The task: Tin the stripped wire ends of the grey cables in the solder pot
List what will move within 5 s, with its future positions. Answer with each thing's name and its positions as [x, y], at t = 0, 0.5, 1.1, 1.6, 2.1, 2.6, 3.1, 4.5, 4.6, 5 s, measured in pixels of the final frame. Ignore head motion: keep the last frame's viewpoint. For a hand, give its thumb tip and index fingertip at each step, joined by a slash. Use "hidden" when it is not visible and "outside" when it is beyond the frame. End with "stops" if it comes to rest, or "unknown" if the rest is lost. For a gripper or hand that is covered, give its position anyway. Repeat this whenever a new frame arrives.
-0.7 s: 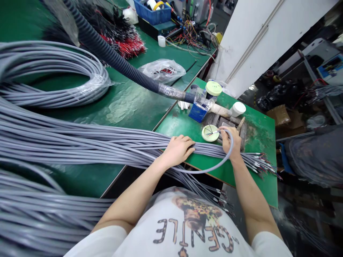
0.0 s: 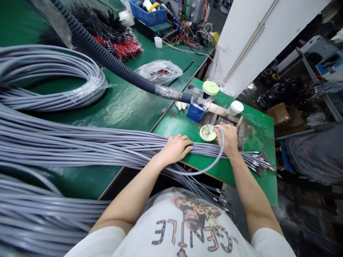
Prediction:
grey cable with stripped wire ends: [217, 160] [227, 156] [211, 136] [210, 135] [231, 185] [216, 185] [215, 183] hidden hidden hidden
left hand: [193, 147]/[194, 145] [192, 146]/[194, 148] [189, 140]/[192, 141] [190, 139]/[192, 142] [213, 160]/[216, 157] [212, 173]/[213, 178] [212, 173]/[214, 178] [214, 166]/[217, 161] [214, 160]/[216, 155] [218, 154]/[217, 152]
right hand: [216, 130]/[214, 128] [228, 127]/[226, 124] [238, 120]/[236, 120] [235, 120]/[233, 120] [228, 168]/[224, 162] [221, 192]/[209, 189] [213, 185]/[212, 183] [224, 206]/[221, 216] [217, 208]/[214, 215] [210, 193]/[205, 192]

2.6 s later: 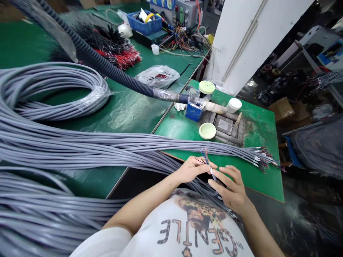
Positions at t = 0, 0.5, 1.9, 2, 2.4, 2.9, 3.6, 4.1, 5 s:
grey cable with stripped wire ends: hidden hidden hidden hidden hidden [251, 182] [222, 191] [220, 190] [219, 191]
left hand: [211, 168]/[213, 173] [211, 168]/[213, 173] [214, 162]/[217, 157] [214, 156]/[216, 151] [218, 151]/[217, 149] [226, 191]/[222, 188] [228, 169]/[221, 168] [223, 157]/[218, 156] [220, 159]/[216, 158]
right hand: [221, 186]/[209, 184] [213, 180]/[211, 178] [228, 203]/[226, 213] [221, 205]/[219, 212] [212, 190]/[208, 189] [254, 178]/[246, 171] [223, 179]/[216, 182] [220, 178]/[213, 178] [218, 178]/[211, 178]

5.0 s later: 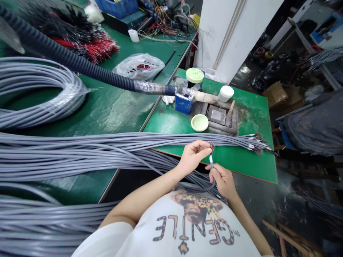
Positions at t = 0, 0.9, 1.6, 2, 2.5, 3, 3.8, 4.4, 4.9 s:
grey cable with stripped wire ends: [214, 182] [215, 181] [217, 176] [216, 174] [222, 157] [218, 152] [232, 140] [230, 141] [224, 147]
left hand: [213, 150]/[210, 150] [212, 151]/[210, 151] [215, 158]/[211, 161] [213, 155]/[208, 157] [193, 144]/[193, 137] [193, 145]/[194, 138] [193, 147]/[193, 138] stops
right hand: [213, 169]/[206, 170] [212, 167]/[206, 166] [216, 159]/[211, 153] [216, 159]/[216, 165] [215, 125]/[220, 134] [200, 121]/[203, 124] [224, 112]/[227, 117] [223, 116]/[224, 118] [205, 118]/[207, 122]

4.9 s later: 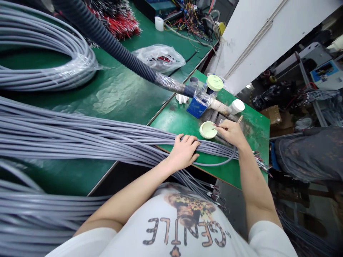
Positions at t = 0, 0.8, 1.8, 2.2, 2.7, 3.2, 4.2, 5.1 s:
grey cable with stripped wire ends: [229, 160] [231, 159] [230, 153] [229, 174] [219, 180] [215, 180] [209, 179] [234, 157]
left hand: [199, 154]/[200, 145] [199, 154]/[200, 145] [199, 154]/[200, 145] [208, 152]/[208, 149] [209, 148]/[208, 148] [215, 156]/[219, 153] [204, 156]/[208, 155] [198, 196]/[209, 198]
right hand: [217, 128]/[216, 131] [223, 126]/[223, 130] [228, 127]/[228, 131] [224, 144]/[228, 156] [215, 156]/[211, 148] [218, 158]/[217, 146] [217, 157]/[215, 152] [228, 126]/[224, 124]

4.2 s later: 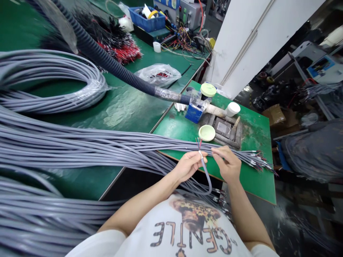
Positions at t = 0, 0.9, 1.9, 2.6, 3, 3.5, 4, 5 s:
grey cable with stripped wire ends: [208, 177] [231, 155] [223, 157] [222, 136] [218, 134] [240, 165] [219, 192] [214, 189]
left hand: [202, 155]/[206, 155] [192, 187]/[203, 189] [208, 165]/[213, 159] [208, 165]/[212, 161] [209, 165]/[212, 161] [209, 201]/[221, 206] [211, 164]/[212, 164] [215, 167]/[209, 173]
right hand: [214, 156]/[211, 151] [223, 127]/[219, 125] [213, 127]/[211, 128] [237, 118]/[235, 119] [235, 119]/[232, 120] [240, 137]/[238, 131] [221, 184]/[212, 179] [213, 176]/[208, 181]

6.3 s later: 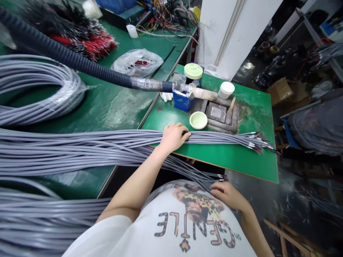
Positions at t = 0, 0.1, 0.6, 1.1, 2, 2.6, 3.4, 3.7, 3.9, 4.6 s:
grey cable with stripped wire ends: hidden hidden [238, 161] [206, 175] [205, 177] [204, 178] [205, 178] [199, 159] stops
left hand: [190, 134]/[188, 134] [190, 133]/[188, 133] [195, 165]/[197, 162] [205, 156]/[202, 161] [197, 148]/[195, 147] [194, 147]/[193, 145] [191, 148]/[190, 148] [194, 150]/[195, 148] [193, 146]/[193, 146] [196, 145]/[193, 148]
right hand: [213, 192]/[210, 195] [207, 186]/[204, 189] [250, 153]/[243, 143] [204, 166]/[204, 172] [202, 161]/[201, 166] [198, 162]/[202, 169] [199, 160]/[201, 167] stops

